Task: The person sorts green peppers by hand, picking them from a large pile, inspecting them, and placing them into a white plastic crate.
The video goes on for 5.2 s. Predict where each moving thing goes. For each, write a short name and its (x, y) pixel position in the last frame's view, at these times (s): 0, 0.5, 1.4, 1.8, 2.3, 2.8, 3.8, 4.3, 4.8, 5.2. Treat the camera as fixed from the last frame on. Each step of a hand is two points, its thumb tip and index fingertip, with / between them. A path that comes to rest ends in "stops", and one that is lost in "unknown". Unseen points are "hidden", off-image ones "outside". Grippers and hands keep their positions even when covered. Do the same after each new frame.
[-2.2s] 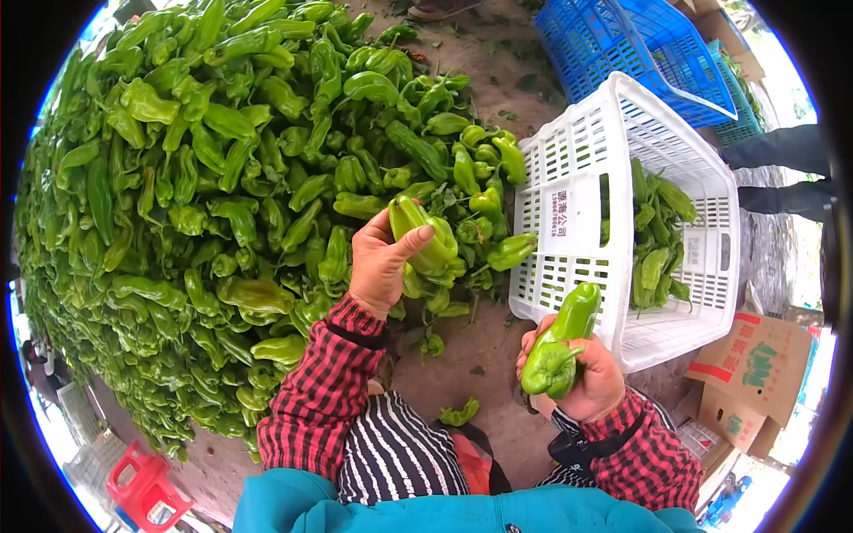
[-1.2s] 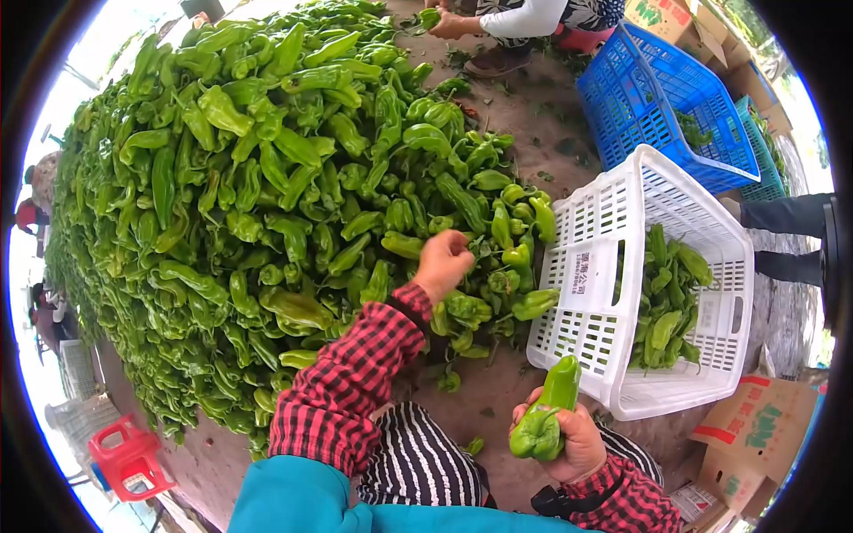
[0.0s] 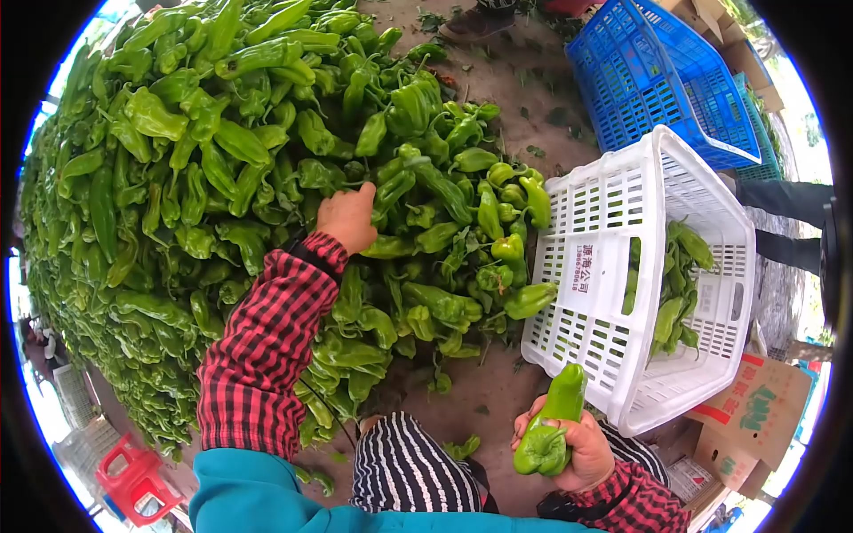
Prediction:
large tapered green pepper: (552, 422) (559, 416) (535, 430) (532, 443) (527, 443) (534, 459) hidden hidden hidden hidden
curved glossy green pepper: hidden hidden hidden hidden (304, 319) (428, 352) (508, 382) (583, 410) (556, 424) (548, 454)
slim long-stemmed green pepper: hidden hidden hidden (311, 149) (375, 304) (476, 395) hidden hidden hidden hidden
pale green pepper: hidden hidden hidden hidden (423, 337) (495, 420) hidden hidden hidden hidden
broad green pepper: hidden hidden hidden hidden hidden hidden hidden hidden (321, 226) (395, 297)
left hand: (365, 223)/(363, 195) (383, 116)/(359, 87) (329, 151)/(335, 135) (300, 193)/(311, 168) (372, 345)/(354, 341) (455, 426)/(467, 404) (475, 441)/(495, 435) (376, 233)/(363, 211) (307, 261)/(291, 232) (341, 328)/(389, 331)
right hand: (551, 426)/(537, 411) (560, 419)/(541, 406) (532, 432)/(522, 418) (530, 445)/(518, 430) (527, 440)/(515, 414) (543, 473)/(509, 422) (601, 409)/(651, 339) (555, 433)/(562, 401) (545, 443)/(534, 417) (551, 467)/(531, 439)

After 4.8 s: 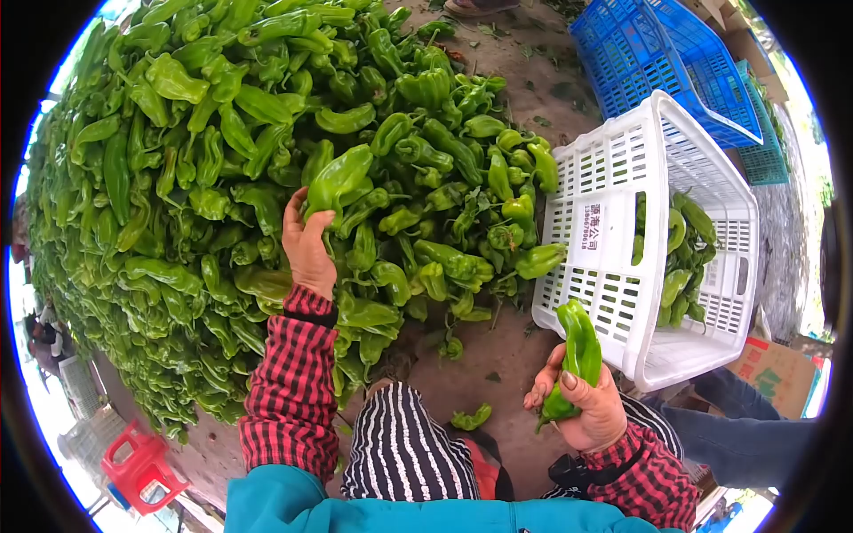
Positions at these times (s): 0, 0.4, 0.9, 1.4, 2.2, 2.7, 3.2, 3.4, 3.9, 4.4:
curved glossy green pepper: (577, 360) (573, 386) (749, 315) hidden hidden hidden hidden hidden hidden hidden
broad green pepper: (339, 180) (415, 230) (739, 271) hidden hidden hidden hidden hidden hidden hidden
plump green pepper: (317, 163) (317, 163) (315, 169) (359, 179) (350, 221) (519, 342) (677, 349) (723, 314) hidden hidden
small stubby green pepper: hidden hidden hidden hidden (336, 183) (538, 295) (694, 281) (752, 280) hidden hidden
left hand: (324, 212)/(308, 187) (361, 263)/(408, 266) (332, 185)/(302, 163) (356, 199)/(345, 181) (355, 243)/(333, 210) (496, 381)/(500, 317) (452, 295)/(443, 292) (363, 197)/(357, 157) (393, 150)/(358, 127) (381, 152)/(361, 149)
right hand: (568, 378)/(554, 356) (578, 398)/(554, 372) (773, 318)/(748, 266) (717, 292)/(686, 256) (651, 324)/(615, 302) (549, 405)/(580, 286) (728, 319)/(712, 265) (755, 311)/(761, 272) (686, 301)/(712, 263) (673, 314)/(697, 275)

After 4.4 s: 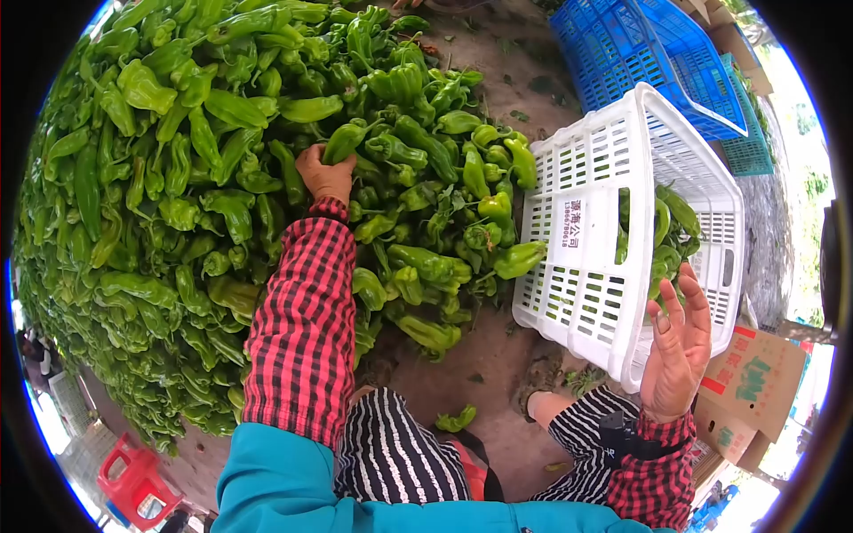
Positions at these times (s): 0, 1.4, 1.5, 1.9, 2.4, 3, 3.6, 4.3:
bunch of green peppers: hidden (256, 171) (258, 173) (295, 131) (302, 211) (406, 314) (457, 309) (555, 352)
left hand: (352, 153)/(331, 150) (314, 172)/(310, 146) (318, 173)/(318, 151) (323, 173)/(324, 166) (319, 244)/(287, 225) (401, 352)/(419, 299) (427, 336)/(456, 319) (502, 413)/(512, 365)
right hand: (661, 318)/(686, 276) (718, 301)/(673, 261) (705, 302)/(658, 265) (669, 305)/(630, 276) (639, 334)/(603, 314) (518, 375)/(496, 332) (498, 377)/(534, 307) (499, 421)/(546, 344)

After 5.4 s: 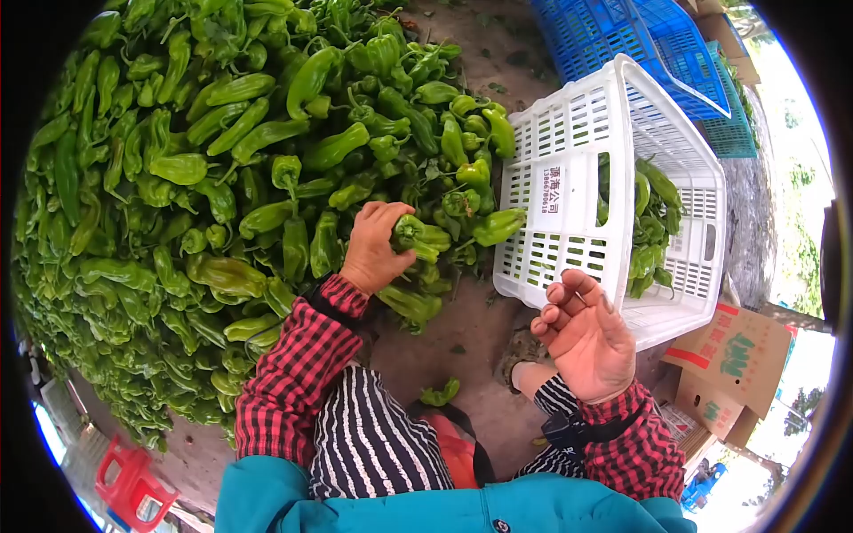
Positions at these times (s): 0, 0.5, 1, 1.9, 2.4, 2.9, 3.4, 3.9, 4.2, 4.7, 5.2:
narrow green pepper: (418, 236) (585, 291) hidden hidden hidden hidden hidden hidden hidden hidden hidden
long wrinkled green pepper: (336, 147) (336, 147) (336, 147) (395, 213) (698, 251) hidden hidden hidden hidden hidden hidden
blemished light green pepper: hidden hidden hidden hidden hidden (396, 178) (537, 266) (635, 246) (714, 29) hidden hidden
thin twisted green pepper: hidden hidden hidden hidden (342, 191) (342, 191) (342, 191) (342, 191) (342, 191) (338, 193) (570, 279)
left hand: (408, 248)/(408, 210) (375, 203)/(358, 176) (373, 277)/(367, 237) (374, 203)/(385, 172) (409, 179)/(379, 170) (356, 208)/(356, 207) (477, 284)/(489, 287) (470, 340)/(475, 326) (427, 292)/(421, 276) (326, 216)/(319, 211) (418, 235)/(414, 225)
right hand: (610, 298)/(572, 269) (598, 314)/(565, 277) (521, 321)/(503, 290) (537, 300)/(525, 266) (721, 275)/(671, 232) (605, 281)/(558, 273) (530, 298)/(523, 271) (667, 247)/(633, 240) (743, 193)/(702, 157) (519, 310)/(503, 299) (582, 267)/(562, 252)

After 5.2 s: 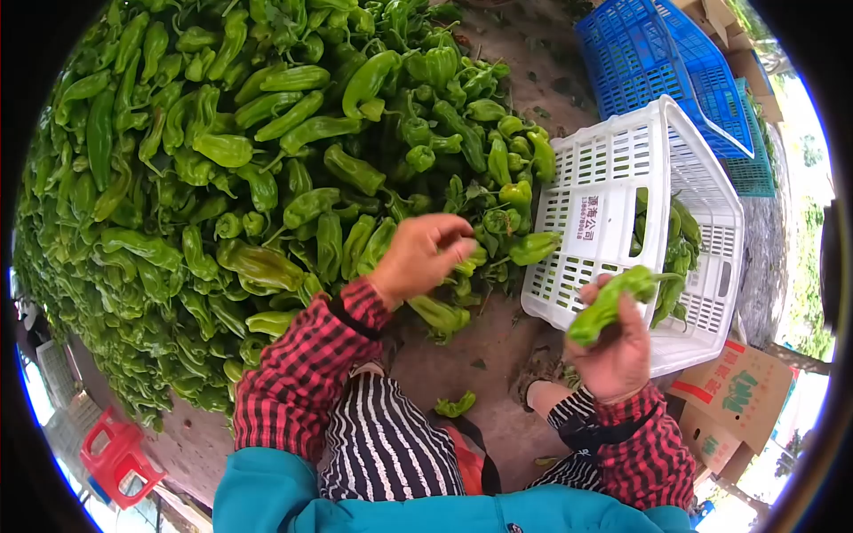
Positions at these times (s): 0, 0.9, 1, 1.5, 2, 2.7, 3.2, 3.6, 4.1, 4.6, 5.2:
thick yellow-green pepper: (353, 169) (494, 267) (505, 281) (561, 278) hidden hidden hidden hidden hidden hidden hidden
tapered stemmed green pepper: hidden hidden hidden hidden (432, 151) (572, 302) (566, 366) (578, 381) (604, 395) (592, 399) (706, 301)
crooked stemmed green pepper: hidden hidden hidden hidden hidden hidden (467, 193) (555, 310) (582, 339) (573, 342) (750, 292)
long bumpy green pepper: hidden hidden hidden hidden hidden hidden hidden hidden hidden (509, 238) (727, 267)
left hand: (471, 248)/(466, 238) (457, 278)/(472, 215) (466, 297)/(483, 232) (463, 255)/(470, 230) (420, 144)/(412, 136) (490, 201)/(473, 168) (444, 187)/(453, 193) (541, 287)/(540, 301) (424, 155)/(427, 140) (484, 235)/(509, 262) (410, 157)/(395, 141)
right hand: (624, 292)/(607, 277) (580, 300)/(541, 285) (574, 302)/(536, 292) (608, 319)/(604, 283) (706, 284)/(673, 263) (612, 295)/(597, 291) (572, 327)/(569, 300) (572, 315)/(565, 290) (609, 333)/(582, 305) (603, 342)/(580, 299) (728, 288)/(750, 271)

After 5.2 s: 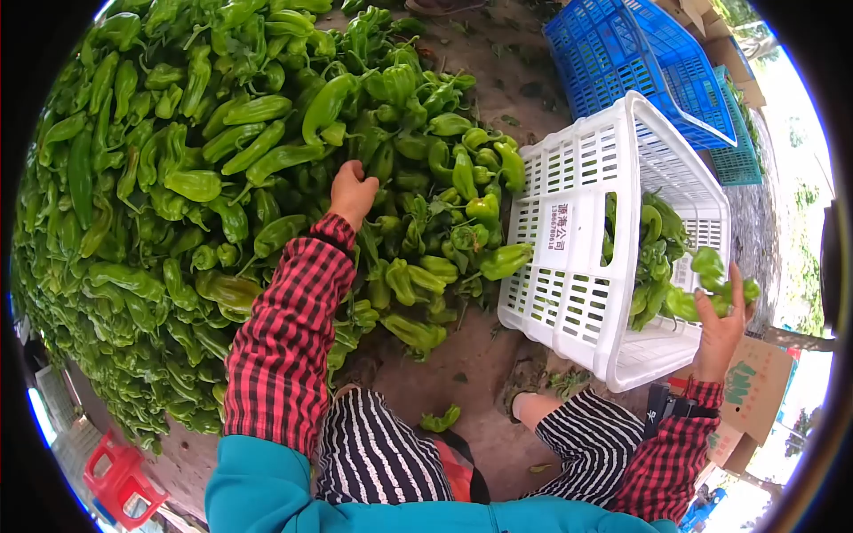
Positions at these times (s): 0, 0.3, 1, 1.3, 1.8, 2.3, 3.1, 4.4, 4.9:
large ridged green pepper: hidden hidden hidden hidden (420, 193) (454, 295) (703, 304) hidden hidden
small stemmed green pepper: hidden hidden hidden hidden (370, 197) (407, 233) (475, 298) (518, 379) (516, 379)
left hand: (373, 179)/(360, 164) (393, 165)/(354, 149) (395, 158)/(369, 151) (390, 179)/(376, 163) (392, 219)/(395, 200) (401, 311)/(463, 307) (478, 330)/(480, 321) (386, 166)/(366, 159) (379, 150)/(397, 155)
right hand: (711, 291)/(735, 269) (633, 285)/(660, 252) (605, 307)/(648, 242) (606, 307)/(649, 242) (609, 304)/(646, 244) (475, 377)/(500, 301) (723, 299)/(694, 284) (485, 393)/(487, 366) (491, 392)/(491, 352)

